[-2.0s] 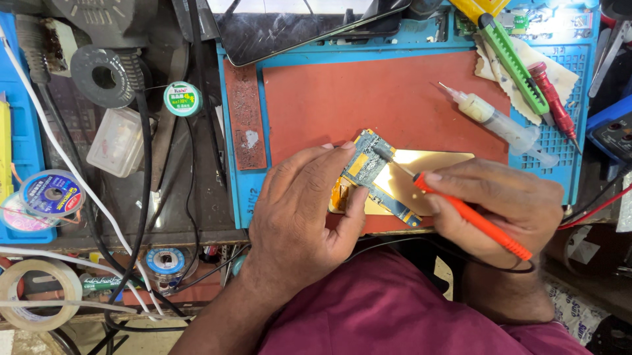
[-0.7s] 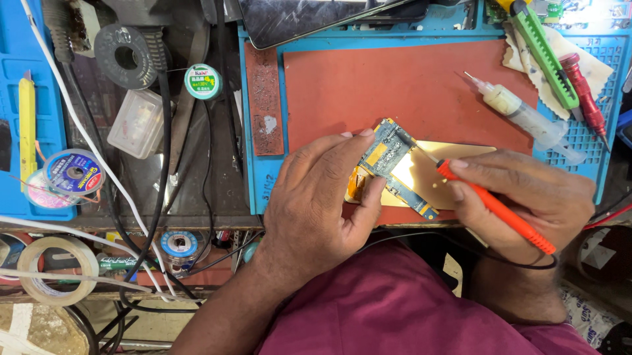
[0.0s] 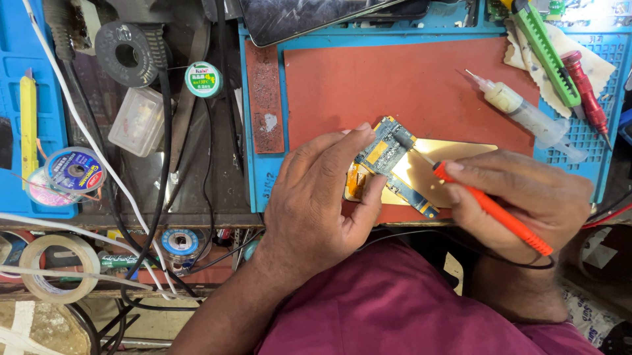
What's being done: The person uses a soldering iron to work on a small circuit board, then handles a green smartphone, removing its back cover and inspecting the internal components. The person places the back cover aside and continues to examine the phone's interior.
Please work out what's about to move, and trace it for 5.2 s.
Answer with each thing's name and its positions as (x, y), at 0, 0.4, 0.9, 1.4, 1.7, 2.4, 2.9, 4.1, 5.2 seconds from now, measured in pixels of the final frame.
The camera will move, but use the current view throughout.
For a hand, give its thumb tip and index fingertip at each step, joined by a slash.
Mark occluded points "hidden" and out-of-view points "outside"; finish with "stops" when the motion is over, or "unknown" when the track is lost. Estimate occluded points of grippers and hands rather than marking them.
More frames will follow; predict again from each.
orange soldering iron: (484, 201) (486, 200) (477, 205) (467, 212) (469, 209) (475, 205) (475, 201) (475, 200) (462, 197)
left hand: (380, 180)/(363, 127) (378, 180)/(362, 126) (369, 179)/(357, 125) stops
right hand: (450, 185)/(458, 156) (447, 187)/(456, 158) (442, 191)/(449, 168) (436, 196)/(443, 172) (435, 193)/(444, 167) (438, 191)/(447, 165) (436, 193)/(445, 166) (442, 188)/(449, 159) (433, 191)/(438, 164)

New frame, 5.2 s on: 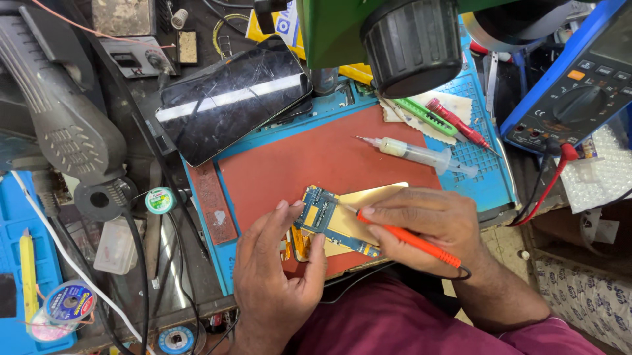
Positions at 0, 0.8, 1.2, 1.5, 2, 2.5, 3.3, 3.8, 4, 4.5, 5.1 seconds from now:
orange soldering iron: (397, 233) (395, 230) (393, 235) (403, 236) (348, 297) (293, 290) (285, 281) stops
metal tweezers: hidden hidden hidden hidden hidden hidden hidden hidden hidden (519, 101) outside
green utility knife: (425, 114) (425, 114) (425, 114) (425, 114) (425, 114) (425, 114) (424, 101) (410, 123) stops
stained white cloth: (432, 114) (432, 114) (432, 114) (432, 114) (432, 114) (432, 114) (419, 105) (425, 106) stops
left hand: (317, 238)/(282, 202) (317, 238)/(282, 201) (317, 236)/(282, 200) (315, 238)/(286, 200) (358, 305)/(339, 282) (304, 292)/(302, 281) (295, 289)/(292, 277) (299, 285)/(293, 276) (300, 286)/(296, 273) stops
right hand: (375, 233)/(368, 211) (373, 234)/(366, 213) (372, 234)/(365, 213) (377, 237)/(376, 216) (347, 300)/(348, 285) (492, 134)/(489, 120) (433, 124)/(443, 108) (490, 66)/(491, 63) (486, 59)/(488, 65) (513, 99)/(532, 81) (597, 132)/outside

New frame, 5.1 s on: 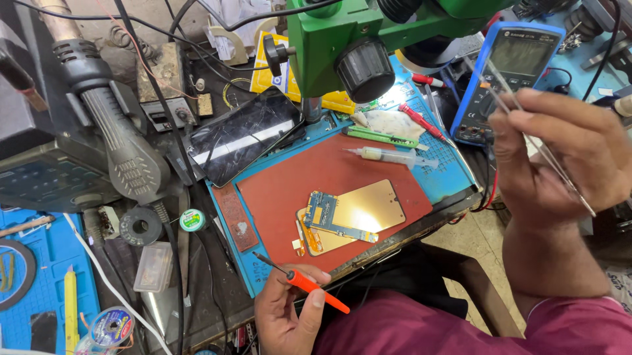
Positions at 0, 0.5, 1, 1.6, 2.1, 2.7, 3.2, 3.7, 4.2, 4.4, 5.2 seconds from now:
metal tweezers: (538, 143) (489, 74) (485, 70) (516, 54) (517, 48) (523, 63) (477, 74) (452, 74) (458, 76) (457, 74) (470, 67)
right hand: (494, 112)/(515, 109) (485, 66)/(484, 64) (478, 57)/(476, 53) (488, 35)/(498, 27) (481, 20)/(492, 20) (487, 30)/(510, 30) (452, 34)/(469, 38) (433, 44)/(431, 47) (439, 47)/(437, 50) (434, 43)/(436, 44) (440, 20)/(444, 17)

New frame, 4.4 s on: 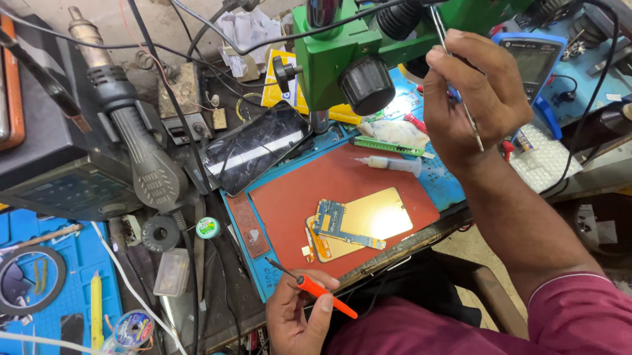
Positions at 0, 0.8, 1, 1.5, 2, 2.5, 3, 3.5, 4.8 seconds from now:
orange soldering iron: (316, 289) (317, 289) (316, 290) (316, 292) (318, 290) (317, 289) (316, 290) (315, 289) (291, 305)
metal tweezers: (458, 84) (470, 77) (468, 74) (466, 73) (475, 65) (465, 74) (470, 69) (479, 70) (523, 169)
left hand: (325, 294)/(324, 284) (327, 294)/(322, 285) (326, 294)/(321, 286) (327, 297)/(321, 287) (328, 295)/(323, 284) (327, 297)/(325, 285) (327, 294)/(324, 284) (326, 295)/(323, 285) (303, 308)/(295, 298)
right hand: (435, 55)/(436, 56) (439, 34)/(443, 31) (440, 26)/(444, 26) (454, 49)/(456, 43) (455, 25)/(453, 42) (439, 30)/(455, 37) (455, 47)/(462, 43) (459, 31)/(464, 54) (517, 159)/(508, 112)

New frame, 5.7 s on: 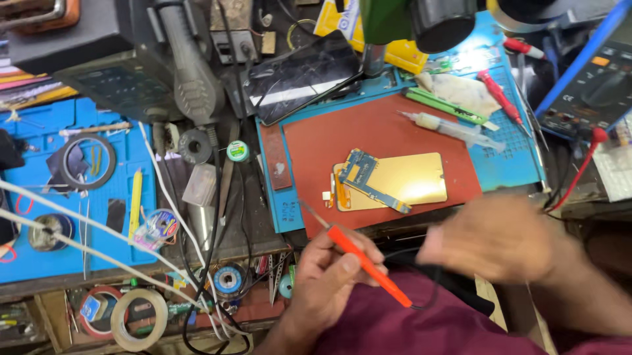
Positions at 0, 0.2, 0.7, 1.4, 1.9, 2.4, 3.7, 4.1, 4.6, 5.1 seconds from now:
orange soldering iron: (355, 254) (424, 263) (443, 195) (429, 201) (429, 200) (428, 200) (439, 207) (438, 205) (432, 216) (438, 221)
left hand: (356, 261)/(361, 251) (425, 271)/(414, 252) (346, 192)/(331, 165) (354, 192)/(336, 149) (354, 191)/(337, 150) (355, 192)/(336, 149) (350, 193)/(337, 152) (350, 190)/(339, 150) (348, 192)/(338, 152) (367, 224)/(369, 205)
right hand: (440, 244)/(442, 231) (416, 292)/(415, 253) (424, 186)/(419, 173) (399, 192)/(399, 178) (400, 194)/(399, 179) (401, 189)/(401, 175) (408, 198)/(409, 185) (408, 199)/(407, 183) (405, 208)/(402, 193) (412, 212)/(426, 207)

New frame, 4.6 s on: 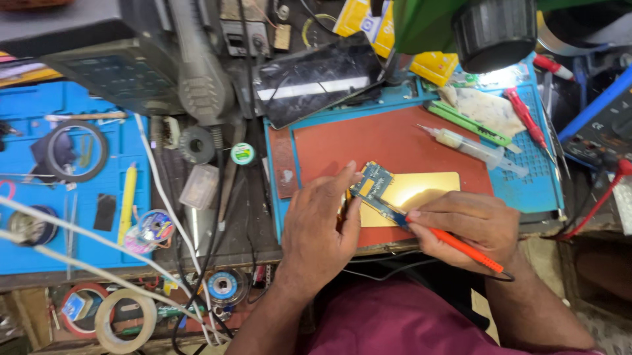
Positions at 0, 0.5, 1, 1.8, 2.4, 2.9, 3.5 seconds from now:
orange soldering iron: (444, 237) (449, 242) (220, 295) outside outside stops
blue L-shaped circuit board: (373, 187) (374, 185) (374, 185) (374, 185) (374, 185) (379, 187) (418, 173)
green smartphone with cracked screen: (321, 79) (321, 79) (321, 79) (321, 79) (321, 79) (342, 80) (311, 212)
left hand: (358, 205)/(351, 164) (379, 245)/(384, 227) (235, 312)/(232, 307) outside (334, 109)/(329, 65) (332, 114)/(318, 36) (335, 232)/(326, 170)
right hand: (416, 226)/(415, 211) (422, 230)/(438, 227) (393, 271)/(414, 244) (454, 239)/(468, 219) (427, 250)/(436, 239) (400, 221)/(405, 211) (415, 282)/(425, 238)

